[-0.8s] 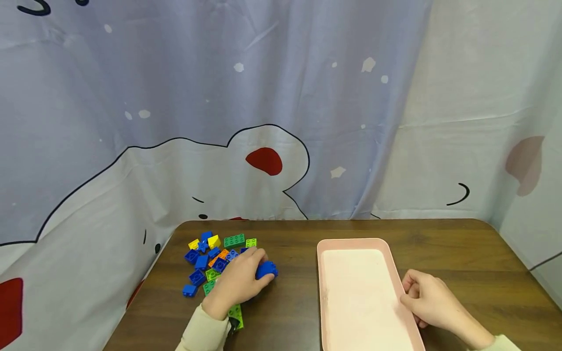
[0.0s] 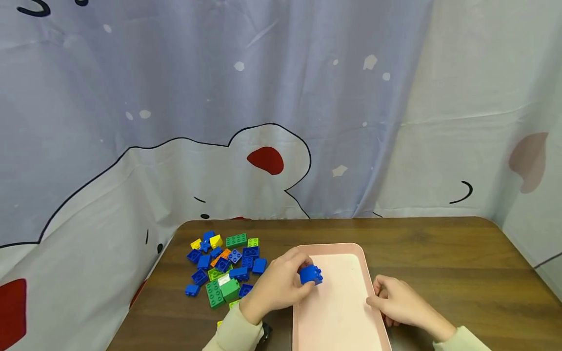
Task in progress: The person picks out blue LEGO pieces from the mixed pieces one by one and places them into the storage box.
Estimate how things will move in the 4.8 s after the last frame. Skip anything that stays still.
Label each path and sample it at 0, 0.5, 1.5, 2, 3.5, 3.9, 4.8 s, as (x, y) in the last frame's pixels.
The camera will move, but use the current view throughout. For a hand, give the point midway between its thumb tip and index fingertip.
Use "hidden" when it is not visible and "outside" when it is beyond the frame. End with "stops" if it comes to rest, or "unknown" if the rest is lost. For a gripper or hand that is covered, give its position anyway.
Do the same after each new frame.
tall blue toy brick: (310, 276) (320, 287) (345, 302) stops
tall blue toy brick: (259, 265) (259, 265) (259, 265) hidden (277, 266) (291, 275) (327, 325)
left hand: (310, 273) (319, 284) (312, 269) (280, 257) (277, 261) (294, 269) (330, 321)

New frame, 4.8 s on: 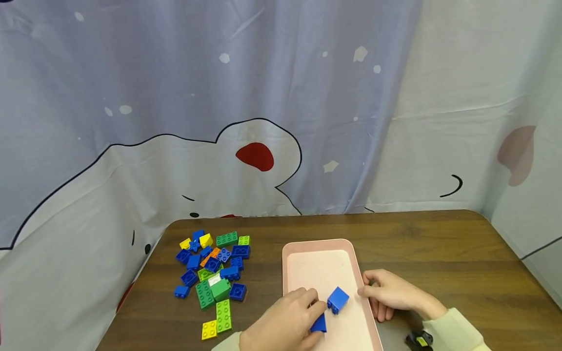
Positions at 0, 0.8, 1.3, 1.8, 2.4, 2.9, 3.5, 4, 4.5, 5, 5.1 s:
tall blue toy brick: (320, 323) (325, 333) stops
square blue toy brick: (238, 292) (238, 292) hidden hidden hidden hidden (281, 282) (304, 298) (314, 312) (309, 311) (309, 311)
left hand: (322, 319) (300, 299) (266, 283) (250, 288) (243, 291) (253, 281) (282, 277) (305, 294) (316, 308) (313, 302) (310, 300)

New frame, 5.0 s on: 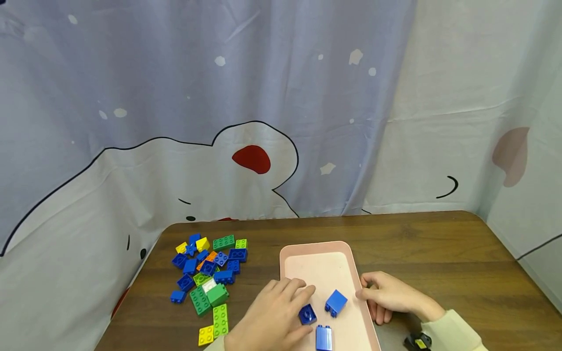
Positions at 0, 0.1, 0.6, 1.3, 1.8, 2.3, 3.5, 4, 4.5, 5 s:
long blue toy brick: (224, 278) (224, 278) (224, 278) hidden hidden (234, 276) (255, 273) (281, 275) (301, 282) (313, 293)
left hand: (311, 305) (308, 303) (288, 284) (254, 270) (237, 272) (231, 269) (255, 269) (281, 271) (300, 280) (311, 287)

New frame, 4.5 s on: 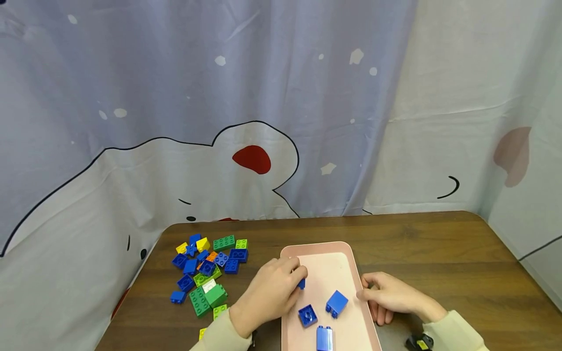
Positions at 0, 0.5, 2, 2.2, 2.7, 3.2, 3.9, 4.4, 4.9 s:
long blue toy brick: (301, 283) (314, 294) stops
rectangular blue toy brick: (239, 255) (239, 255) (239, 255) hidden hidden hidden (260, 270) (264, 270) (274, 260)
left hand: (300, 280) (311, 288) (275, 256) (265, 253) (250, 254) (251, 258) (258, 265) (262, 264) (276, 255)

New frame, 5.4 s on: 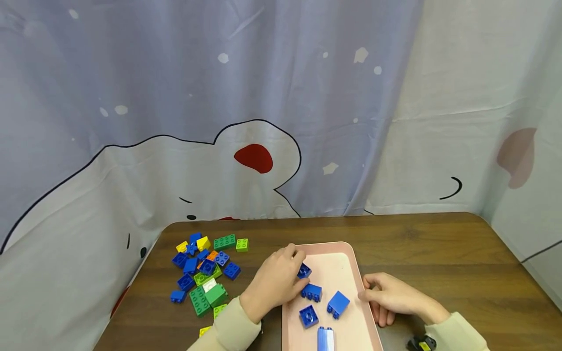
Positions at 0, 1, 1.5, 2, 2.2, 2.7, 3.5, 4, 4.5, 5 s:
rectangular blue toy brick: (304, 271) (323, 283) stops
square blue toy brick: (232, 270) (232, 270) (232, 270) (232, 270) hidden hidden hidden (254, 287) (271, 288) (285, 305)
left hand: (302, 266) (322, 279) (311, 276) (279, 269) (266, 267) (246, 273) (240, 280) (252, 279) (270, 285) (288, 302)

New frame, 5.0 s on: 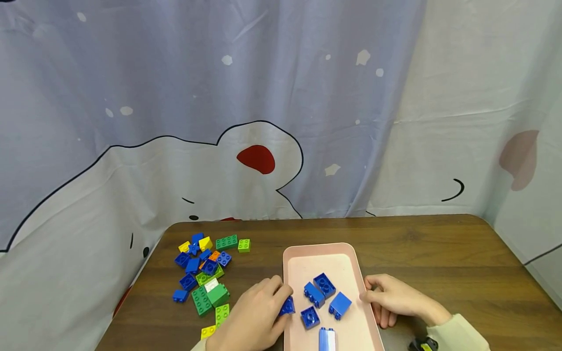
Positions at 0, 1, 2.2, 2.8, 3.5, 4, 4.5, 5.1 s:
square blue toy brick: (287, 305) (308, 344) stops
square blue toy brick: (210, 267) (210, 267) (210, 267) (210, 267) (214, 266) (216, 265) (218, 265) (253, 270)
left hand: (289, 302) (315, 341) (298, 302) (257, 265) (224, 259) (221, 260) (223, 260) (256, 265)

